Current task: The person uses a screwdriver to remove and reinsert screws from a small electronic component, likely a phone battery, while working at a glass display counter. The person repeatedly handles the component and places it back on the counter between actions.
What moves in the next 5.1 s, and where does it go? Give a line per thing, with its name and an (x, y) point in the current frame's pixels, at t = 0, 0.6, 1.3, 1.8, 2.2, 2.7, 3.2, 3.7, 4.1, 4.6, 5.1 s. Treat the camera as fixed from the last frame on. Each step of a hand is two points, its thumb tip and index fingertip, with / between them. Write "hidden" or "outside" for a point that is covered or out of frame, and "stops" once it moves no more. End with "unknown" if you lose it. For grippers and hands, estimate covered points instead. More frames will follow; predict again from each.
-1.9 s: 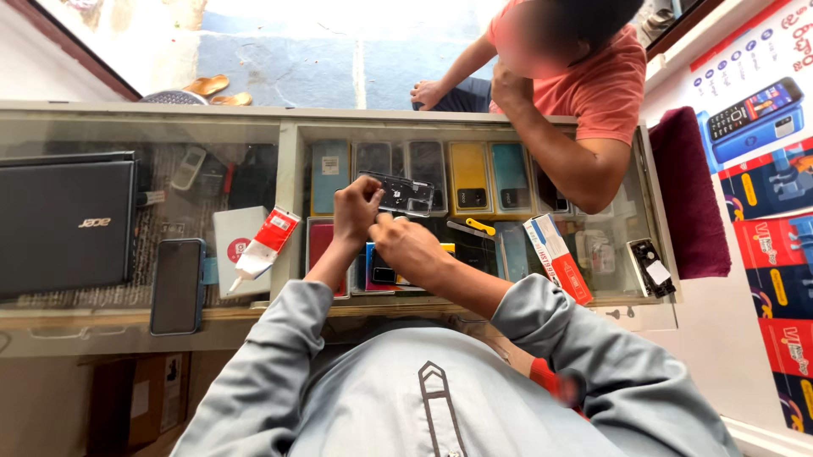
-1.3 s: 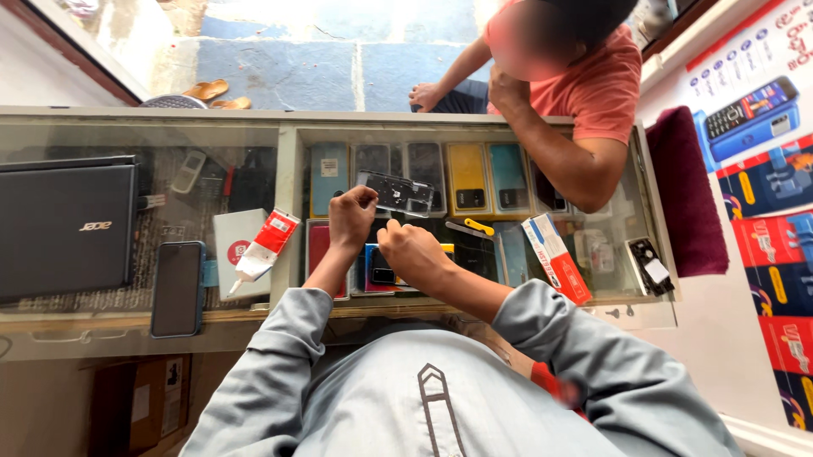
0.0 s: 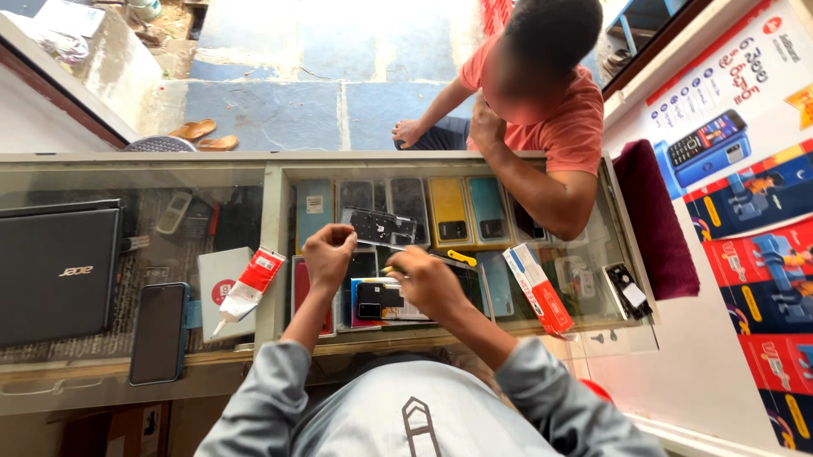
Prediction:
green and yellow precision screwdriver: (396, 273) (413, 276) (410, 284) (400, 283) (370, 283) hidden hidden hidden hidden hidden hidden
left hand: (352, 234)/(351, 230) (366, 276)/(366, 269) (368, 290)/(370, 286) (356, 294)/(348, 273) (366, 323)/(355, 281) (370, 322)/(360, 283) (372, 323)/(358, 277) (335, 266)/(333, 259) (375, 213)/(366, 211) (375, 216)/(369, 216) (350, 226)/(339, 216)
right hand: (391, 276)/(392, 267) (410, 278)/(412, 272) (407, 292)/(411, 280) (400, 287)/(404, 276) (370, 287)/(375, 280) (359, 286)/(366, 277) (366, 275)/(376, 272) (359, 280)/(361, 272) (367, 278)/(371, 276) (358, 287)/(360, 286) (356, 289)/(354, 284)

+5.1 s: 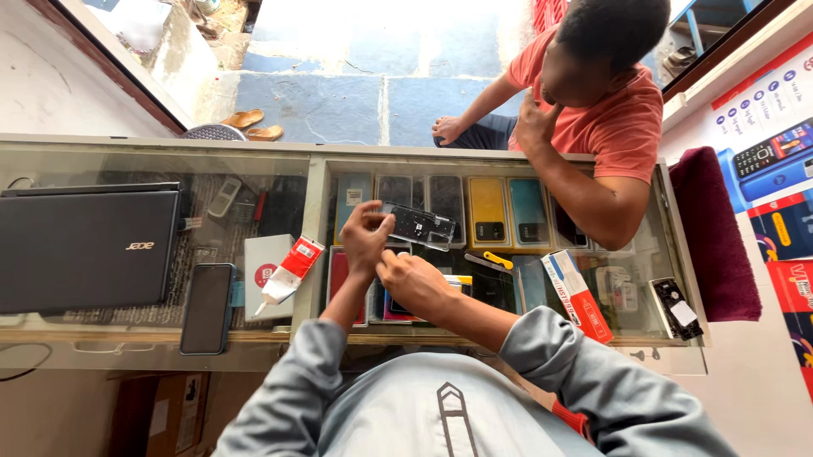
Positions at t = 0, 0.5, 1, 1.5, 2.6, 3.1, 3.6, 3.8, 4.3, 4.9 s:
green and yellow precision screwdriver: hidden hidden hidden (415, 278) (457, 286) (406, 273) hidden hidden hidden hidden
left hand: (390, 219)/(381, 208) (382, 290)/(376, 280) (386, 293)/(381, 287) (380, 282)/(377, 277) (398, 307)/(385, 282) (403, 314)/(400, 278) (403, 312)/(401, 285) (404, 312)/(401, 286) (405, 312)/(399, 284) (412, 315)/(394, 267)
right hand: (394, 281)/(391, 276) (395, 280)/(394, 275) (389, 292)/(392, 280) (415, 283)/(416, 273) (444, 286)/(449, 280) (403, 278)/(412, 272) (399, 281)/(408, 275) (399, 282)/(407, 275) (407, 282)/(408, 273) (400, 290)/(399, 278)

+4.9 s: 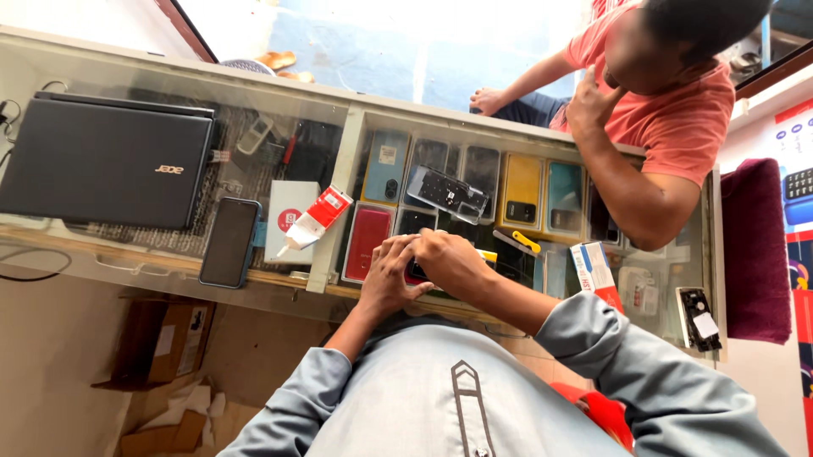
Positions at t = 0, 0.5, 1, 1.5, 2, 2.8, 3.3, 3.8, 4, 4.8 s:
green and yellow precision screwdriver: hidden hidden hidden hidden (473, 224) (470, 216) (473, 253) (469, 267) stops
opened smartphone with exposed battery: (419, 272) (419, 272) (419, 272) (419, 272) (437, 267) stops
left hand: (429, 289)/(419, 238) (432, 289)/(421, 243) (430, 290)/(419, 241) (431, 289)/(419, 242) (432, 293)/(413, 236) (404, 244)/(405, 234) (426, 237)/(438, 242) (422, 257)/(429, 258) (420, 256)/(425, 257) (427, 262)/(437, 261)
right hand: (423, 261)/(423, 249) (425, 263)/(426, 250) (419, 260)/(431, 250) (417, 266)/(427, 255) (466, 221)/(471, 214) (476, 219)/(475, 212) (476, 255)/(473, 249) (471, 269)/(469, 263) (470, 269)/(468, 264) (471, 266)/(473, 259)

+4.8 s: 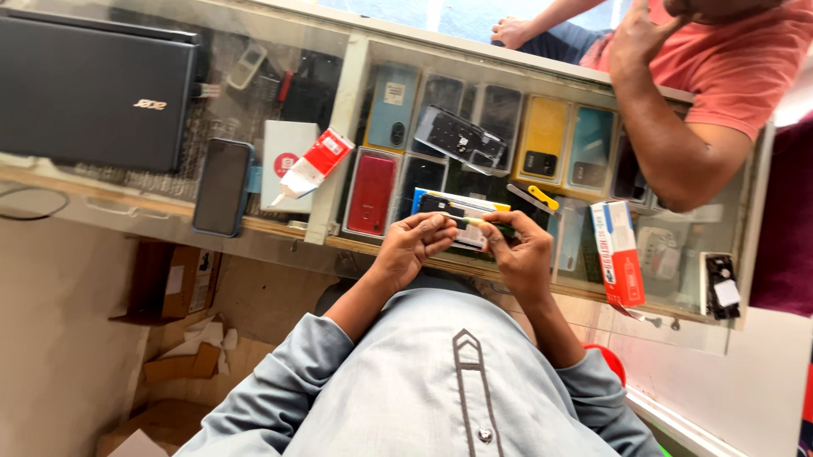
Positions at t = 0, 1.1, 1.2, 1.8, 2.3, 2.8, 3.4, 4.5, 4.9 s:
green and yellow precision screwdriver: (480, 223) (429, 211) hidden hidden hidden hidden hidden (479, 208) (481, 211)
left hand: (434, 218)/(445, 217) (421, 254)/(422, 211) (420, 253)/(422, 212) (431, 248)/(416, 197) (431, 245)/(416, 196) (430, 248)/(420, 199) (431, 176)/(429, 167) (432, 187)/(430, 182) (432, 194)/(432, 188)
right hand: (482, 225)/(484, 217) (424, 212)/(434, 206) (423, 212)/(431, 207) (417, 213)/(417, 205) (422, 219)/(421, 208) (428, 218)/(428, 206) (419, 227)/(418, 223) (476, 212)/(481, 202) (479, 213)/(483, 206)

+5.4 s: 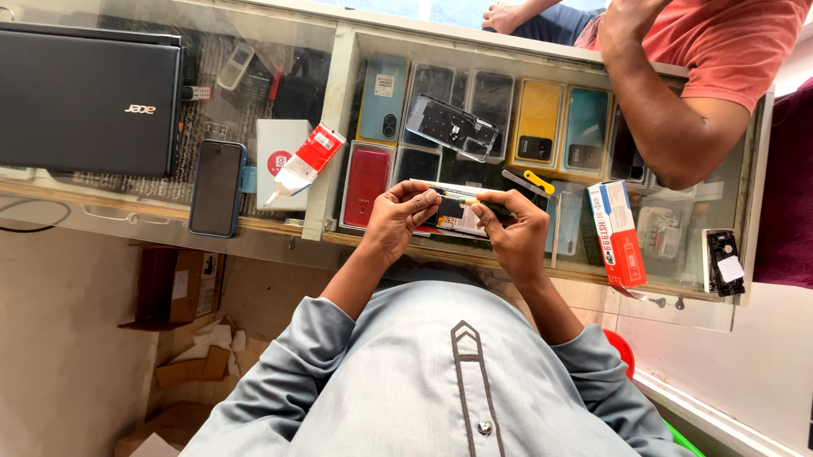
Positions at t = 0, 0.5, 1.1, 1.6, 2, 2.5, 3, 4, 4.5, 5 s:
green and yellow precision screwdriver: (475, 202) (475, 202) (459, 221) (446, 220) hidden hidden hidden hidden hidden hidden
left hand: (428, 192)/(428, 188) (430, 196)/(428, 191) (430, 248)/(437, 214) (430, 252)/(438, 222) (429, 243)/(432, 203) (423, 168)/(425, 163) (455, 137)/(451, 136) (457, 133)/(457, 138) (455, 131)/(454, 129) (422, 148)/(419, 141)
right hand: (474, 204)/(476, 196) (474, 207)/(478, 197) (457, 223)/(464, 215) (444, 223)/(451, 217) (440, 228)/(454, 222) (440, 228)/(445, 227) (427, 233)/(433, 230) (432, 228)/(436, 227) (430, 233)/(434, 232) (439, 237)/(439, 234)

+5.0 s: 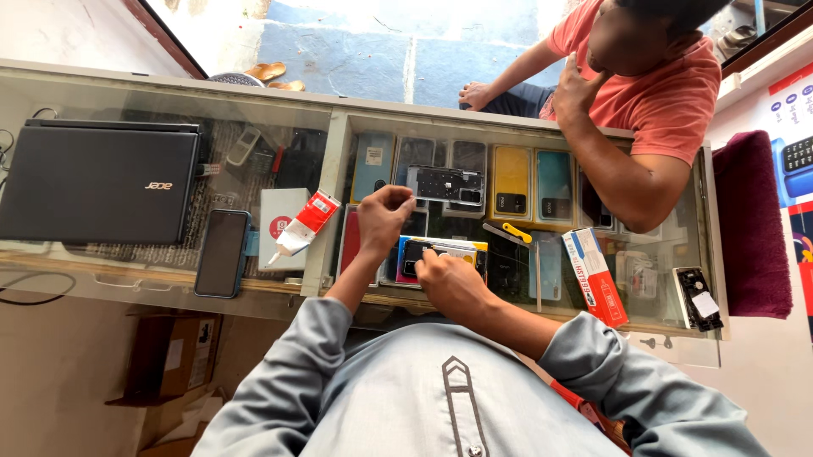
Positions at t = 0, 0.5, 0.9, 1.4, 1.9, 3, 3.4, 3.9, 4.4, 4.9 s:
green and yellow precision screwdriver: hidden (456, 248) (458, 251) (459, 250) (456, 249) (465, 248) (478, 241) (479, 243) (418, 256) hidden
opened smartphone with exposed battery: (441, 258) (441, 258) (441, 258) (441, 258) (441, 258) (441, 258) (441, 258) (443, 258) (419, 254) (419, 254)
left hand: (414, 200)/(411, 194) (412, 239)/(412, 232) (417, 244)/(418, 237) (416, 246)/(417, 240) (414, 243)/(414, 240) (418, 241)/(418, 236) (419, 243)/(420, 233) (431, 282)/(420, 227) (414, 295)/(412, 251) (412, 292)/(408, 254)
right hand: (434, 279)/(435, 276) (450, 254)/(453, 242) (455, 255)/(459, 247) (456, 252)/(456, 245) (455, 252)/(460, 246) (461, 250)/(465, 244) (476, 242)/(477, 237) (472, 243)/(479, 239) (415, 258)/(422, 253) (407, 257)/(412, 250)

